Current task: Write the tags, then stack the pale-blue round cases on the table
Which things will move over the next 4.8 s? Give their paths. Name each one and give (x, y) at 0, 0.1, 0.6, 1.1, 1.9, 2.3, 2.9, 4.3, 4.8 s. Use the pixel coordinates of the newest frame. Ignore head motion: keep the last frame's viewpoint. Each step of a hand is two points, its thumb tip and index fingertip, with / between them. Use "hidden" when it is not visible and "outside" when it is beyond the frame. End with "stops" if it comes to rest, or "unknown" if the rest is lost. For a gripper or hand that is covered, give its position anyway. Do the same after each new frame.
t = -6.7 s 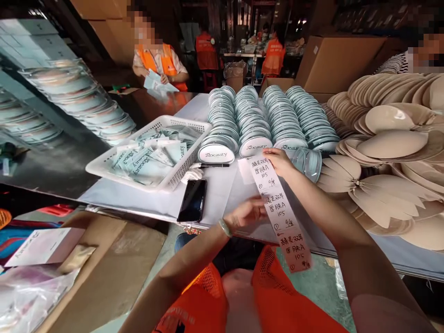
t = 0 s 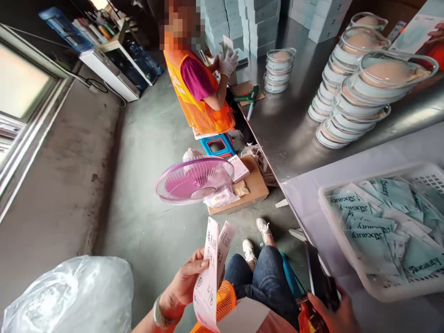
long strip of white handwritten tags: (210, 273) (211, 260) (236, 199) (229, 180) (216, 179) (217, 174) (225, 172) (238, 183) (233, 186)
single white handwritten tag: (225, 242) (224, 231) (244, 181) (254, 175) (267, 167) (251, 160) (248, 167) (259, 170) (262, 173)
black smartphone: (316, 275) (300, 231) (295, 169) (290, 164) stops
black marker pen: (332, 291) (311, 241) (283, 205) (245, 156) (274, 137) (252, 136) (242, 153) (268, 155) (276, 156)
left hand: (207, 262)/(208, 268) (206, 252)/(208, 258) (235, 192)/(238, 203) (224, 172)/(235, 180) (207, 163)/(219, 169) (205, 161)/(219, 165) (214, 162)/(224, 164) (223, 172)/(235, 174) (217, 174)/(226, 174)
right hand: (304, 272)/(325, 267) (294, 243)/(317, 237) (284, 180)/(302, 173) (241, 163)/(243, 167) (263, 152)/(270, 150) (249, 150)/(252, 153) (242, 166)/(247, 172) (256, 167)/(258, 168) (263, 166)/(263, 165)

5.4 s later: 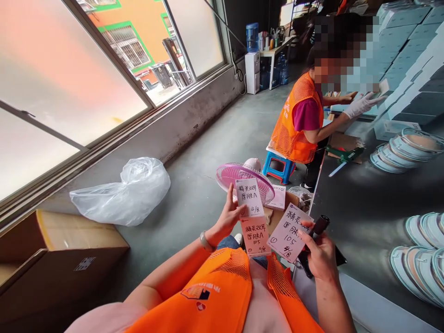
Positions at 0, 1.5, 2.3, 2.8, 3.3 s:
long strip of white handwritten tags: (253, 216) (271, 222) (270, 222) (262, 233) hidden
single white handwritten tag: (291, 233) (301, 230) (283, 219) (267, 212) hidden
black marker pen: (315, 234) (328, 225) (316, 220) (320, 243) (287, 229)
left hand: (251, 203)/(233, 184) (270, 207)/(257, 183) (281, 217)/(272, 223) (263, 208)/(259, 214) unknown
right hand: (299, 230)/(301, 223) (312, 219)/(315, 213) (306, 216)/(307, 211) (323, 236)/(316, 230) (286, 219)/(282, 220)

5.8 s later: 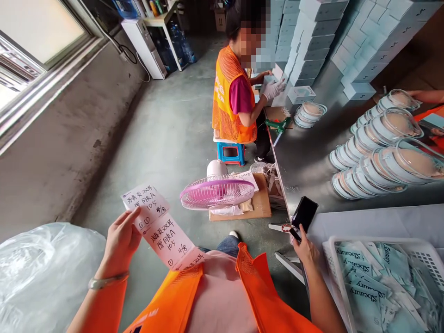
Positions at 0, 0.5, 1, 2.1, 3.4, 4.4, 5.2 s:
long strip of white handwritten tags: (166, 239) (169, 240) (164, 246) (151, 263) hidden (161, 235) (159, 244)
single white handwritten tag: (146, 205) (152, 203) (145, 204) (137, 214) hidden (133, 213) (129, 215)
left hand: (146, 208)/(141, 209) (150, 205)/(147, 207) (143, 207)/(137, 211) (136, 214)/(133, 217) unknown

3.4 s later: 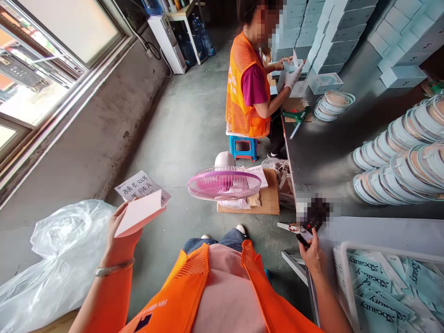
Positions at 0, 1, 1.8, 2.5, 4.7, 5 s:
long strip of white handwritten tags: hidden (166, 218) (164, 226) (166, 220) (161, 219) (190, 240)
single white handwritten tag: hidden (143, 195) (140, 196) (142, 196) (113, 186) (207, 207)
black marker pen: (303, 240) (303, 240) (304, 239) (304, 240) (283, 233) (298, 271)
right hand: (301, 241)/(314, 230) (301, 240)/(313, 229) (301, 239)/(312, 227) (303, 239)/(314, 228) (280, 231)/(283, 222) (291, 270)/(295, 264)

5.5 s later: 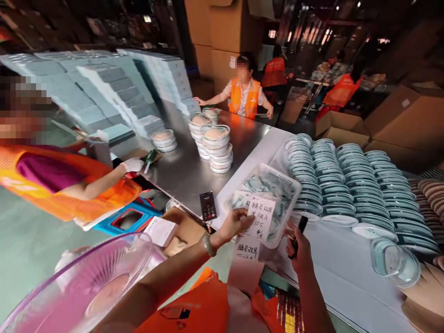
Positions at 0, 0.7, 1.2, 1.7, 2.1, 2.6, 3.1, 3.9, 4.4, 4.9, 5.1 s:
long strip of white handwritten tags: (248, 248) (300, 204) (308, 221) (292, 205) (274, 200) (285, 206) (282, 218) (278, 202) (278, 221) (278, 217) (274, 208)
single white handwritten tag: (259, 217) (318, 204) (313, 223) (305, 231) (296, 233) (299, 249) (302, 269) (294, 270) (294, 260) (298, 234) (285, 220)
black marker pen: (299, 233) (329, 212) (327, 227) (320, 235) (307, 232) (312, 249) (318, 269) (311, 271) (309, 259) (308, 239) (297, 225)
left hand: (258, 217)/(251, 222) (300, 194)/(295, 195) (308, 202)/(301, 202) (285, 192)/(282, 201) (263, 196)/(260, 185) (275, 196)/(274, 194) (267, 176)/(268, 168) (271, 197)/(276, 192) (272, 278)/(271, 259) (273, 293)/(271, 301) (263, 282)/(267, 276)
right hand: (295, 226)/(286, 222) (319, 203)/(321, 215) (317, 222)/(318, 233) (307, 232)/(312, 242) (292, 232)/(300, 241) unknown

